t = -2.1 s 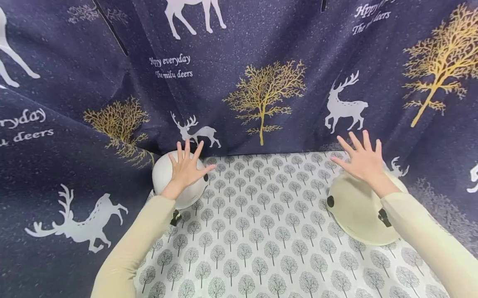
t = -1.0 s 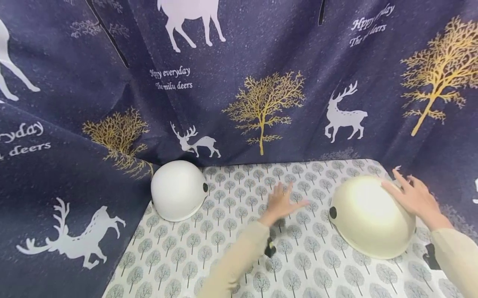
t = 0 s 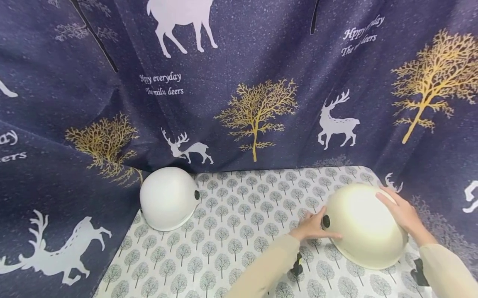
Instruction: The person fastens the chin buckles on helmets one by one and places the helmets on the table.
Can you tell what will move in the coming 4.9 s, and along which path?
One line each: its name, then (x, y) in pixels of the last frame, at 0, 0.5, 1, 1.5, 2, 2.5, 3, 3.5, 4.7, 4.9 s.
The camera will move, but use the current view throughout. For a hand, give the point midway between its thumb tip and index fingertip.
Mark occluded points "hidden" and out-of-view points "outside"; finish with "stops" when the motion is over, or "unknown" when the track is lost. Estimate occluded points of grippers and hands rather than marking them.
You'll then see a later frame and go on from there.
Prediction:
cream helmet with chin strap: (366, 226) (366, 226) (365, 226) (349, 225) (331, 220) (310, 215) (294, 212) (280, 212) (263, 208) (261, 207)
left hand: (335, 219) (333, 219) (331, 218) (317, 217) (301, 214) (280, 209) (264, 206) (252, 205) (236, 198) (234, 196)
right hand: (384, 190) (386, 191) (387, 192) (370, 191) (348, 188) (327, 185) (312, 185) (300, 184) (286, 182) (285, 182)

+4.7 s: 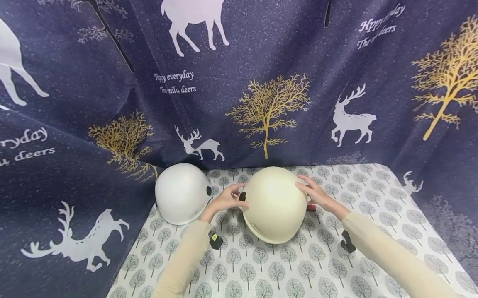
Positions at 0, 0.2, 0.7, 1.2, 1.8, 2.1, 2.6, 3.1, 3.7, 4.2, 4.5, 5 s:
cream helmet with chin strap: (274, 204) (272, 204) (271, 202) (271, 199) (272, 198) (272, 198) (272, 196) (273, 195) (274, 195) (273, 193) (270, 191) (266, 191)
left hand: (246, 194) (245, 193) (244, 189) (247, 185) (249, 181) (250, 180) (251, 176) (255, 174) (256, 176) (257, 173) (257, 169) (255, 168)
right hand: (298, 179) (296, 179) (295, 178) (295, 177) (294, 176) (293, 175) (291, 172) (289, 170) (293, 170) (292, 173) (291, 175) (286, 173)

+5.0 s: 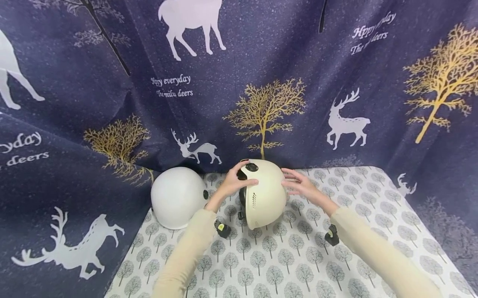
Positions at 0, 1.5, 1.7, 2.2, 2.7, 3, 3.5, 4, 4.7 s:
cream helmet with chin strap: (263, 194) (268, 191) (267, 191) (267, 192) (269, 192) (270, 193) (271, 194) (266, 192) (259, 185)
left hand: (252, 171) (263, 167) (263, 168) (267, 173) (273, 178) (275, 178) (278, 181) (274, 183) (263, 189)

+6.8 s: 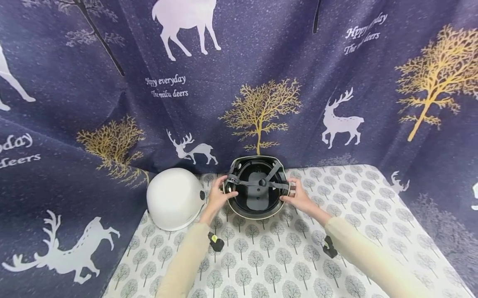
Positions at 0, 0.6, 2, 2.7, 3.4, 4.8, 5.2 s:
cream helmet with chin strap: (257, 187) (257, 187) (265, 190) (269, 191) (274, 192) (269, 189) (263, 187)
left hand: (232, 185) (229, 187) (239, 186) (245, 185) (252, 183) (245, 183) (238, 184)
right hand: (284, 189) (285, 190) (290, 187) (270, 178) (256, 173) (264, 168) (265, 170)

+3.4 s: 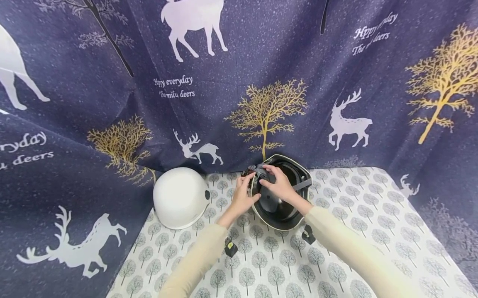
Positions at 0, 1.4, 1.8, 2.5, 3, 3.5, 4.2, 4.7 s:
cream helmet with chin strap: (279, 193) (274, 190) (268, 188) (262, 188) stops
left hand: (257, 184) (250, 184) (243, 184) (234, 185) (231, 180) (233, 182) (229, 175) (232, 174)
right hand: (261, 174) (269, 169) (270, 171) (269, 170) (270, 166) (271, 168) (272, 172) (271, 176)

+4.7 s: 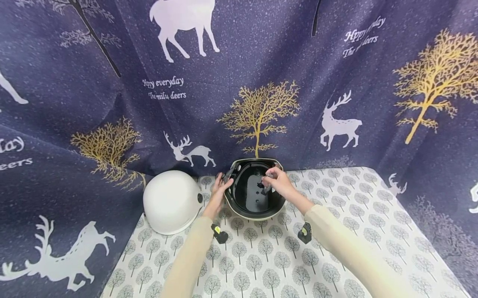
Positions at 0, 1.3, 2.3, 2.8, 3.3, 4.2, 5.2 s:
left hand: (225, 176) (222, 162) (233, 170) (237, 176) (236, 183) (239, 184) (238, 173)

